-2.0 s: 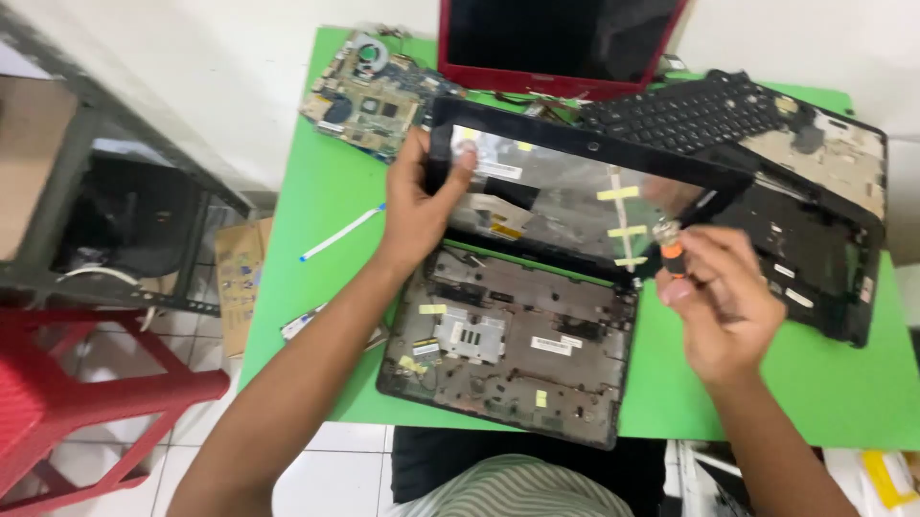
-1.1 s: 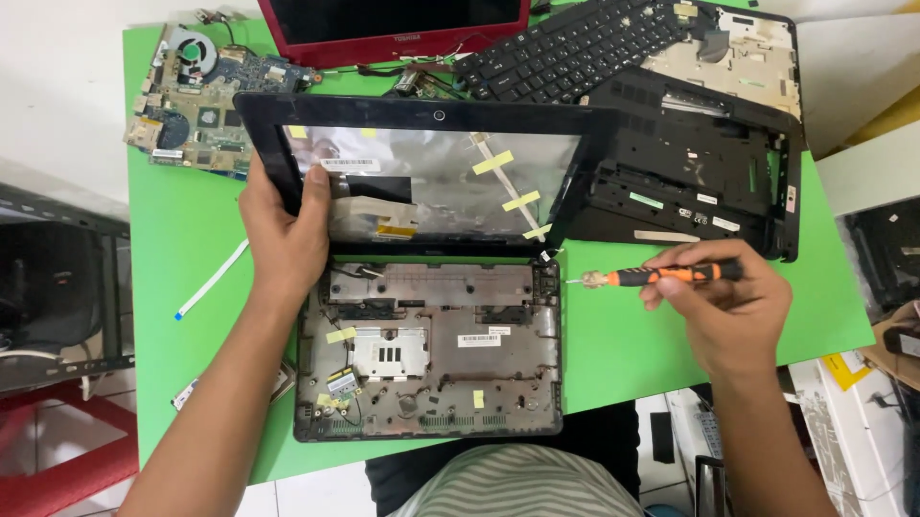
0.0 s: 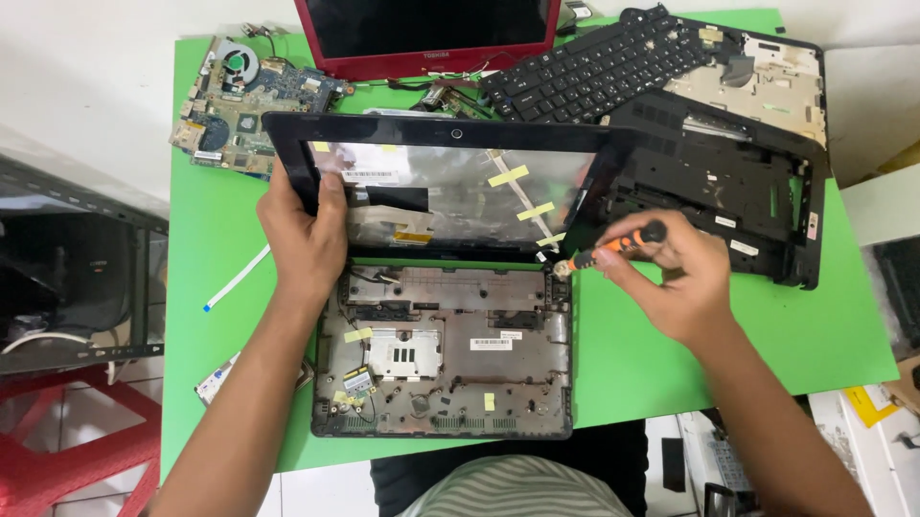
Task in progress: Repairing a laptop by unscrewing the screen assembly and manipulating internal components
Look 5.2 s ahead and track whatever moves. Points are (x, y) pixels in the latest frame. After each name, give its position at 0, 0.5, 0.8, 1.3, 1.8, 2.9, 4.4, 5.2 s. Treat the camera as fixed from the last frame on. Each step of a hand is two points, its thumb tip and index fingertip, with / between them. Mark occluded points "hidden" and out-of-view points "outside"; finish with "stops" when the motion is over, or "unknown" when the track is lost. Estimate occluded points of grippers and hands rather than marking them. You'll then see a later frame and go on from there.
black laptop lid with empty screen frame: (443, 194) (428, 179) (425, 179) (425, 182) (429, 181) stops
orange and black screwdriver: (609, 248) (586, 213) (599, 215) (595, 223) (581, 231) (562, 221) (557, 218) (571, 225)
left hand: (324, 177)/(325, 187) (306, 172)/(307, 177) (300, 169)/(303, 177) (347, 174)/(309, 168) (351, 174)/(310, 163) (353, 170)/(310, 160) stops
right hand: (601, 256)/(613, 233) (576, 214)/(576, 205) (597, 212)/(597, 207) (583, 220)/(590, 218) (560, 232)/(572, 225) (553, 213)/(551, 181) (569, 205)/(558, 178) (563, 218)/(570, 193)

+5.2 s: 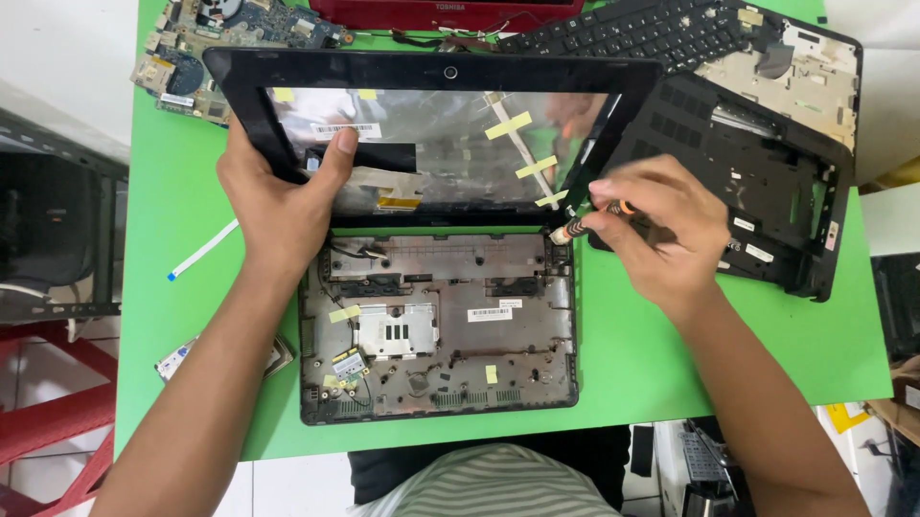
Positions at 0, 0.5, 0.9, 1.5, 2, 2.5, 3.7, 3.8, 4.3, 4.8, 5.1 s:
orange and black screwdriver: (592, 220) (590, 220) (580, 214) (580, 213) (587, 217) (583, 217) (633, 198) (642, 223) (634, 257) (627, 286) (620, 226)
left hand: (350, 128)/(300, 118) (350, 134)/(304, 122) (350, 135)/(302, 123) (347, 137)/(304, 123) (347, 131)/(309, 117) (348, 132)/(306, 115) (340, 116)/(307, 93) (337, 124)/(302, 90) (303, 119)/(282, 121) (292, 120)/(302, 135) (302, 115)/(305, 150)
right hand: (584, 211)/(596, 183) (596, 206)/(595, 157) (589, 203)/(587, 173) (601, 211)/(589, 183) (591, 217)/(598, 193) (595, 230)/(592, 188) (671, 165)/(689, 124) (663, 171)/(659, 148) (546, 327)/(530, 312) (601, 240)/(583, 230) (653, 198)/(642, 189)

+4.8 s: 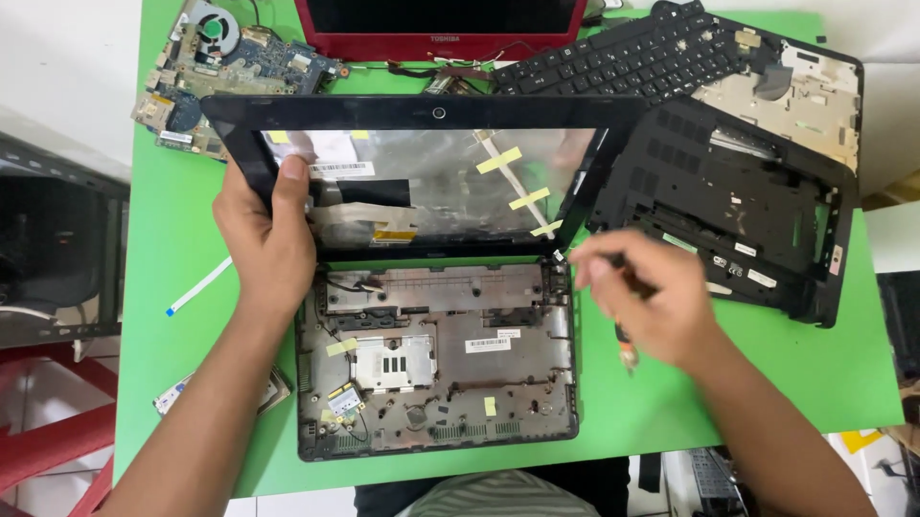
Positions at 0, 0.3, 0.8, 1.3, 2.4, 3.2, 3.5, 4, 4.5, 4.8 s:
orange and black screwdriver: (622, 319) (613, 261) (609, 257) (603, 262) (574, 262) (565, 257) (563, 265) (567, 262) (581, 256) (583, 257)
left hand: (285, 160)/(295, 173) (294, 156)/(298, 187) (294, 157)/(295, 191) (293, 159)/(300, 178) (281, 154)/(285, 195) (272, 156)/(290, 198) (276, 157)/(293, 200) (273, 157)/(294, 198) (275, 156)/(295, 195) (274, 157)/(300, 191)
right hand: (595, 272)/(578, 261) (645, 235)/(634, 224) (646, 238)/(638, 229) (637, 247)/(632, 237) (597, 259)/(581, 220) (577, 236)/(568, 221) (581, 257)/(564, 233) (579, 255)/(570, 242) (603, 257)/(610, 211) (605, 256)/(624, 232)

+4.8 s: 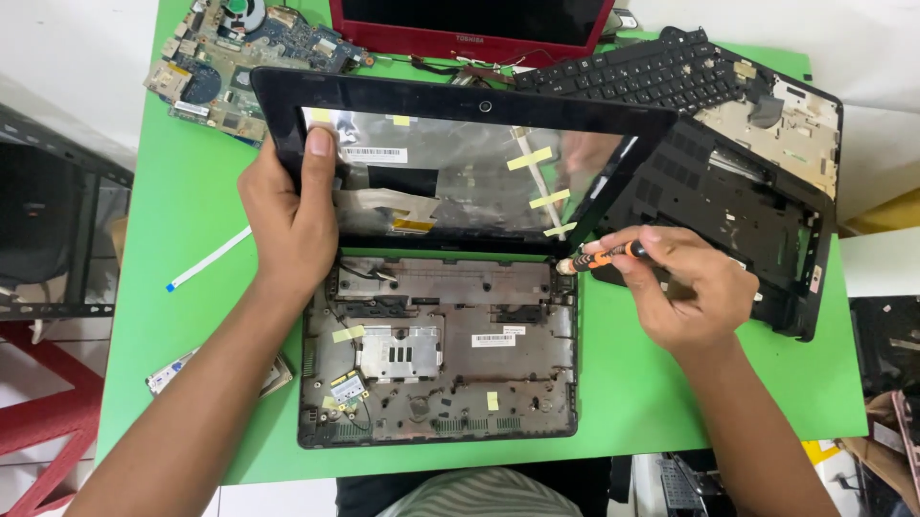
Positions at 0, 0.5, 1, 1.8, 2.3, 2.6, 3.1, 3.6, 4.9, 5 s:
orange and black screwdriver: (601, 257) (595, 256) (629, 244) hidden hidden hidden hidden hidden hidden hidden
left hand: (307, 135)/(327, 173) (316, 138)/(324, 163) (315, 137)/(316, 174) (312, 137)/(314, 137) (324, 147)/(298, 140) (327, 135)/(266, 61) (519, 249)/(542, 223) (567, 138)/(565, 89) (561, 138)/(567, 96) (562, 139)/(567, 96)
right hand: (622, 258)/(644, 235) (617, 259)/(626, 248) (660, 235)/(682, 221) (557, 353)/(521, 297) (558, 358)/(521, 292) (556, 362)/(521, 295) (554, 359)/(522, 294) (556, 363)/(519, 292) (623, 269)/(631, 247) (613, 258)/(629, 225)

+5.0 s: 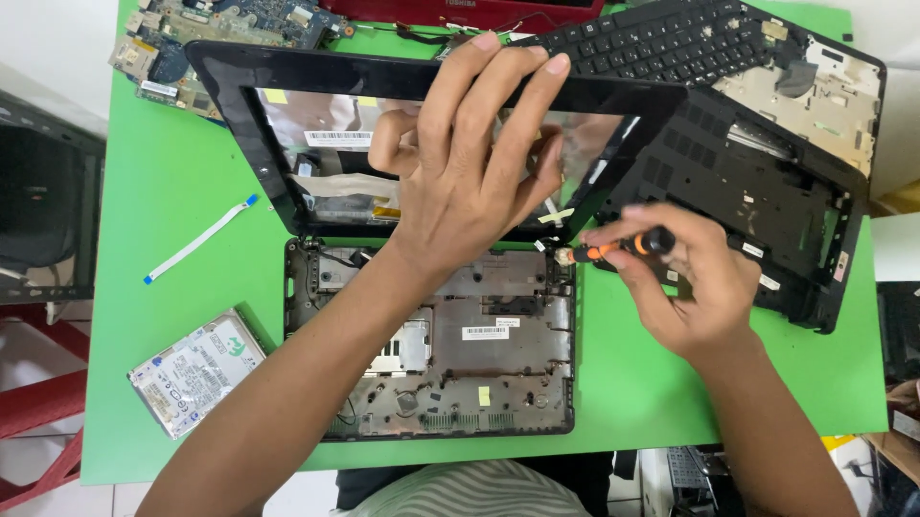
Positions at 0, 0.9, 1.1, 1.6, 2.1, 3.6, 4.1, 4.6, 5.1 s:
left hand: (552, 119)/(555, 67) (552, 120)/(553, 65) (556, 123)/(553, 60) (554, 120)/(555, 62) (554, 127)/(552, 66) (557, 126)/(555, 63) (549, 122)/(557, 67) (552, 124)/(558, 66) (538, 109)/(547, 40)
right hand: (611, 251)/(628, 214) (588, 205)/(601, 191) (604, 237)/(585, 187) (585, 221)/(588, 211) (590, 247)/(581, 214) (579, 241)/(589, 215) (598, 251)/(570, 246) (588, 240)/(600, 215) (613, 270)/(593, 263)

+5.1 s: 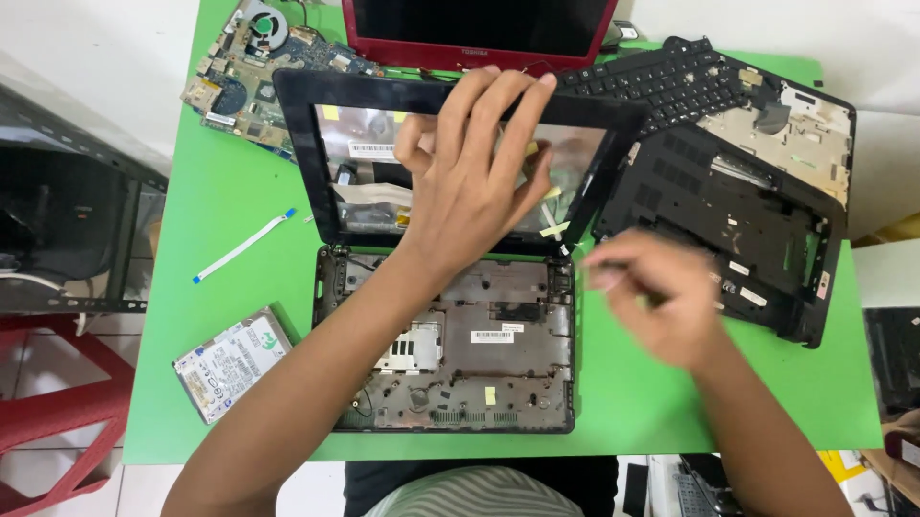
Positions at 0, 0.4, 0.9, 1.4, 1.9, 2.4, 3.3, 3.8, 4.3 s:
orange and black screwdriver: hidden hidden hidden hidden hidden hidden (538, 361) (547, 334) (568, 345)
left hand: (537, 135)/(543, 80) (534, 140)/(555, 103) (509, 123)/(538, 84) (503, 121)/(516, 66) (508, 120)/(499, 102) (290, 159)/(282, 115) (320, 289)/(315, 189) (234, 181)/(229, 176) (348, 214)/(318, 171)
right hand: (604, 273)/(587, 267) (513, 353)/(483, 306) (514, 354)/(484, 306) (515, 354)/(483, 307) (515, 354)/(483, 304) (518, 356)/(483, 310) (515, 352)/(485, 317) (523, 327)/(515, 304) (564, 287)/(544, 271)

